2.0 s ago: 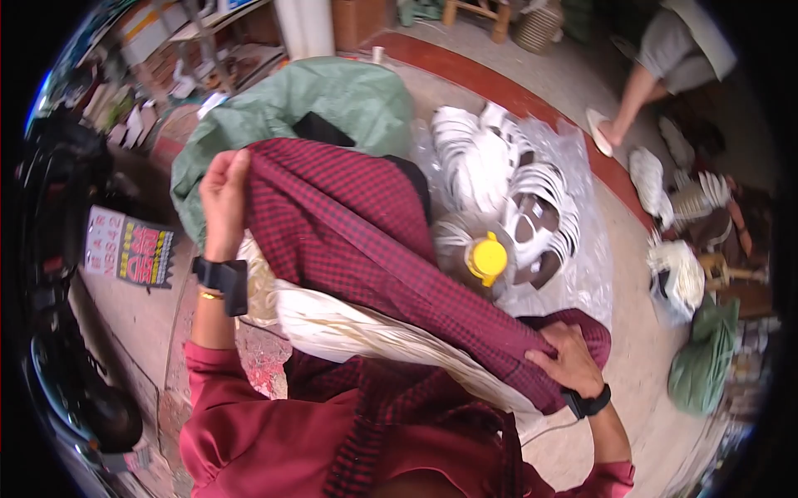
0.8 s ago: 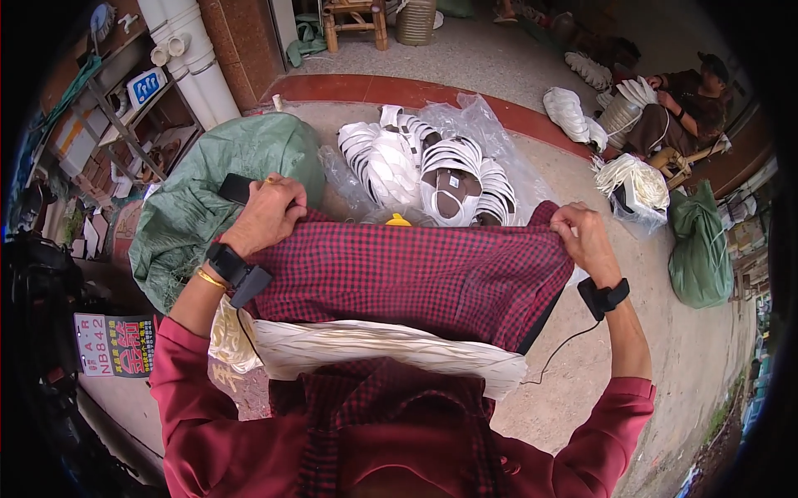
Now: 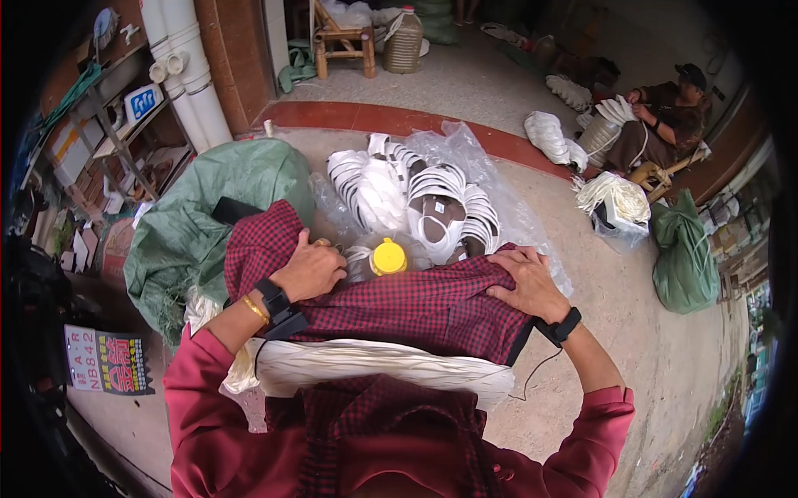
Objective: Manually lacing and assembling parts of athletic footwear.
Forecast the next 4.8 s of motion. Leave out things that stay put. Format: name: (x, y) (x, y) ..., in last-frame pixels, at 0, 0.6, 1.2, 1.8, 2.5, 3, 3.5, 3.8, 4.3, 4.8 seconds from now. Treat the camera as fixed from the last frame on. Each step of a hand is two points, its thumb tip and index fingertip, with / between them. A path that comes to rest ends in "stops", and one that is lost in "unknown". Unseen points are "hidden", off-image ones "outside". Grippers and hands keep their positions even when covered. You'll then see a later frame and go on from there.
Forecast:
white shoelace: (431, 222) (431, 222) (431, 222) (423, 231) (571, 110) (466, 157) (455, 190) (455, 167) (473, 143) (434, 157)
left hand: (337, 276)/(336, 270) (282, 227)/(281, 222) (303, 219)/(305, 210) (339, 185)/(349, 198) (488, 199)/(500, 195) (307, 103)/(313, 119) (415, 140)/(427, 135) (458, 183)/(465, 188) (421, 144)/(430, 153) (430, 165)/(434, 168)
right hand: (491, 295)/(493, 261) (519, 254)/(516, 243) (504, 249)/(499, 248) (434, 245)/(434, 238) (646, 102)/(627, 88) (619, 197)/(616, 195) (496, 189)/(494, 183) (464, 179)/(461, 164) (504, 151)/(495, 166) (479, 153)/(466, 168)

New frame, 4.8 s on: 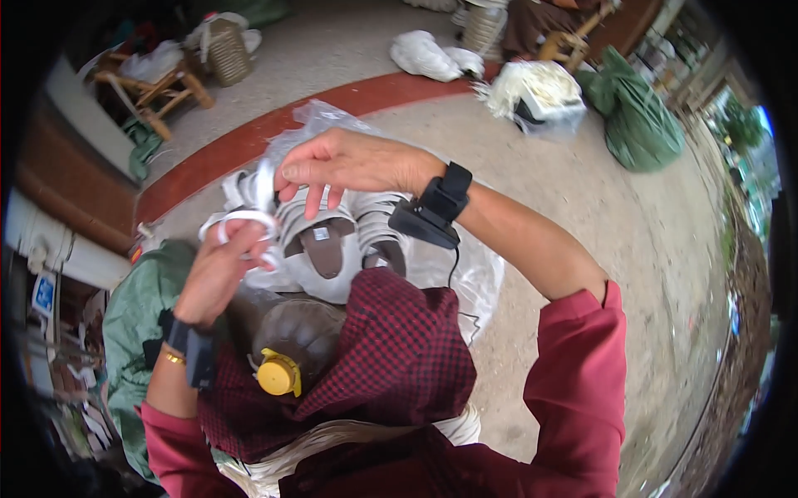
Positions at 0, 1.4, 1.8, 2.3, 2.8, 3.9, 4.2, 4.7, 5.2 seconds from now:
white shoelace: (249, 214) (230, 299) (224, 306) (189, 289) (235, 215) (252, 197) stops
clear plastic sheet: (455, 268) (437, 220) (430, 224) (428, 188) (413, 187) (372, 156) stops
stack of white shoe uppers: (319, 243) (319, 243) (319, 243) (319, 243) (319, 243) (327, 230) (324, 229) (308, 222) (181, 239)
left hand: (250, 229)/(263, 221) (186, 284)/(189, 287) (188, 288)/(192, 294) (196, 272)/(203, 281) (250, 194)/(239, 196) (344, 241)/(338, 245) (349, 235)/(348, 241) (318, 206)/(315, 203) (138, 245)/(161, 221)
right hand: (293, 178)/(296, 198) (492, 268)/(486, 272) (493, 284)/(488, 290) (506, 301)/(501, 307) (499, 288)/(496, 284) (349, 198)/(342, 189) (345, 202)/(340, 191) (345, 206)/(331, 185) (349, 213)/(350, 196)

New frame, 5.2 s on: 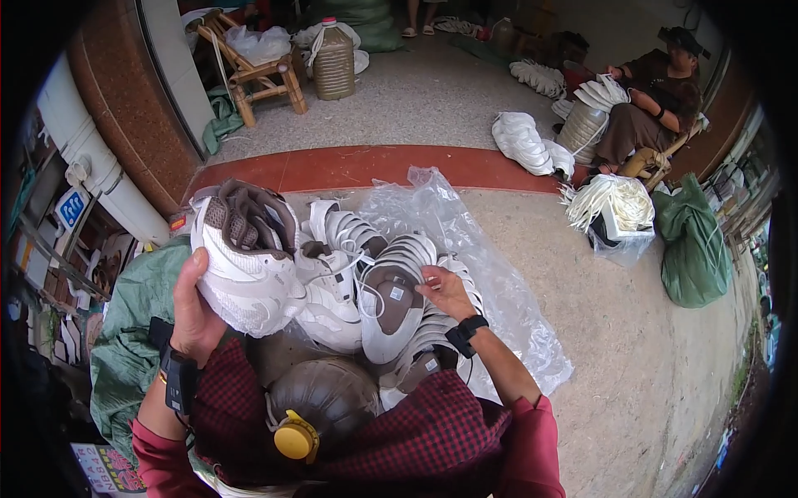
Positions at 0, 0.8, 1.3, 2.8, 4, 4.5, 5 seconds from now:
stack of white shoe uppers: (247, 259) (191, 297) (246, 411) (245, 472) (370, 488) (365, 492) (372, 496)
left hand: (197, 250)/(230, 230) (139, 315)/(181, 261) (299, 433)/(276, 371) (308, 481)/(256, 420) outside/(399, 468) outside/(399, 464) outside/(405, 472)
right hand: (419, 288)/(425, 270) (449, 268)/(465, 239) (397, 380)/(436, 284) (339, 482)/outside (482, 475)/(509, 422) (491, 496)/(527, 425) outside/(518, 411)

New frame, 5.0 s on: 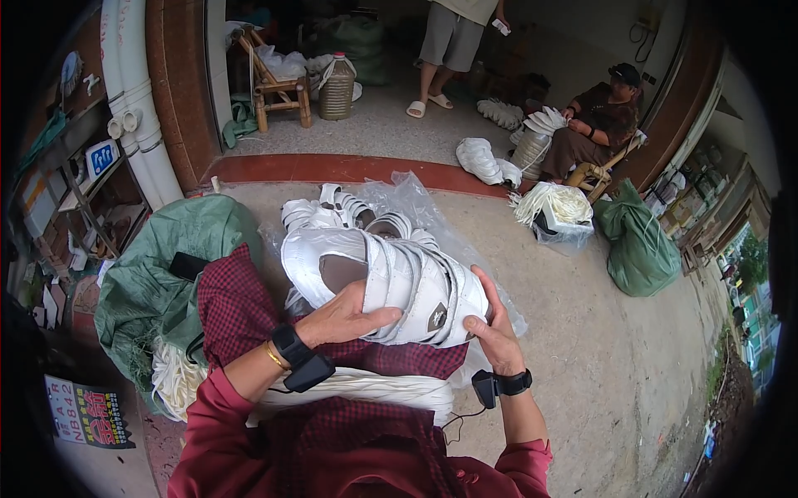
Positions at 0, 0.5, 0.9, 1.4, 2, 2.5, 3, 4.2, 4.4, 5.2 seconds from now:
stack of white shoe uppers: (389, 284) (388, 284) (389, 274) (384, 268) (409, 232) (332, 278) (319, 287) (325, 283) (326, 286) (318, 286)
cream-white shoelace: hidden hidden hidden hidden hidden hidden hidden (342, 372) (356, 376) (413, 318)
left hand: (400, 315)/(404, 301) (391, 327)/(399, 302) (398, 312)/(401, 279) (394, 310)/(397, 284) (340, 197)/(380, 199) (298, 232)/(309, 240) (321, 240)/(319, 217) (322, 218)/(329, 216) (319, 216)/(326, 213) (303, 222)/(312, 218)
right hand: (465, 322)/(472, 270) (459, 333)/(470, 270) (450, 336)/(466, 267) (451, 324)/(462, 261) (486, 233)/(519, 142) (338, 246)/(357, 198) (353, 256)/(344, 226) (373, 372)/(367, 358) (375, 386)/(380, 383) (544, 139)/(534, 148)

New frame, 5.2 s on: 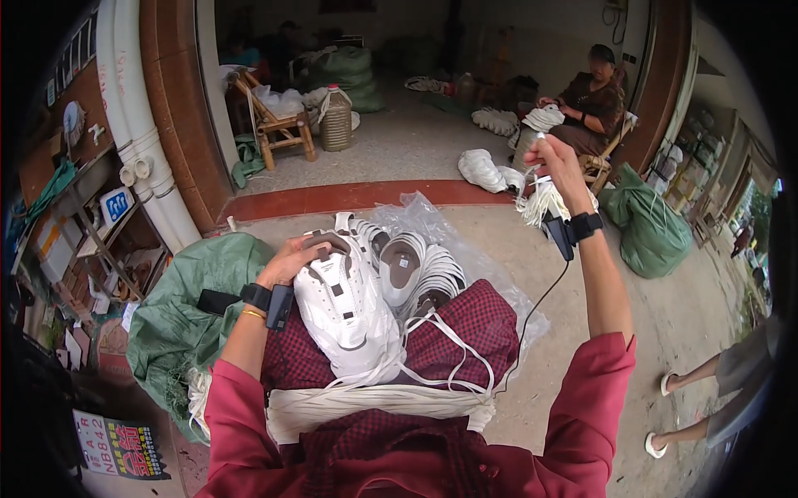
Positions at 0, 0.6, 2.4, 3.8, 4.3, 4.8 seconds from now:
cream-white shoelace: (439, 326) (444, 331) (382, 393) hidden hidden hidden
left hand: (327, 247)/(334, 243) (328, 250)/(335, 245) (358, 248)/(358, 246) (100, 254)/(104, 247) (97, 384)/(96, 374) (273, 380)/(275, 362)
right hand: (539, 142)/(531, 152) (459, 223)/(457, 233) (420, 444)/(406, 422) (393, 394)/(379, 394) (411, 362)/(400, 365) (455, 308)/(440, 307)

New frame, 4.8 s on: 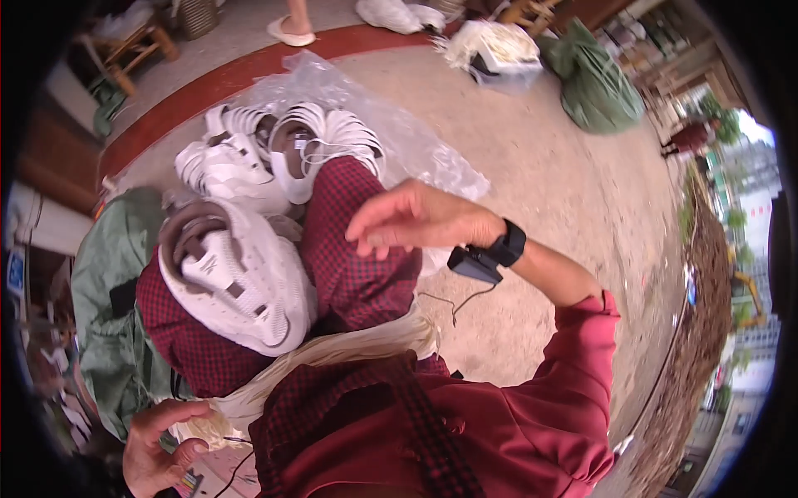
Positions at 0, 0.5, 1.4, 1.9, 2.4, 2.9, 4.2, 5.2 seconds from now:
left hand: (212, 454)/(199, 408) (282, 375)/(290, 332) outside unknown
right hand: (377, 244)/(357, 241) (640, 227)/(624, 217) (456, 352)/(434, 343) (441, 367)/(418, 359) (395, 357)/(368, 357) (343, 403)/(332, 405) (274, 410)/(266, 407) (317, 413)/(306, 420)

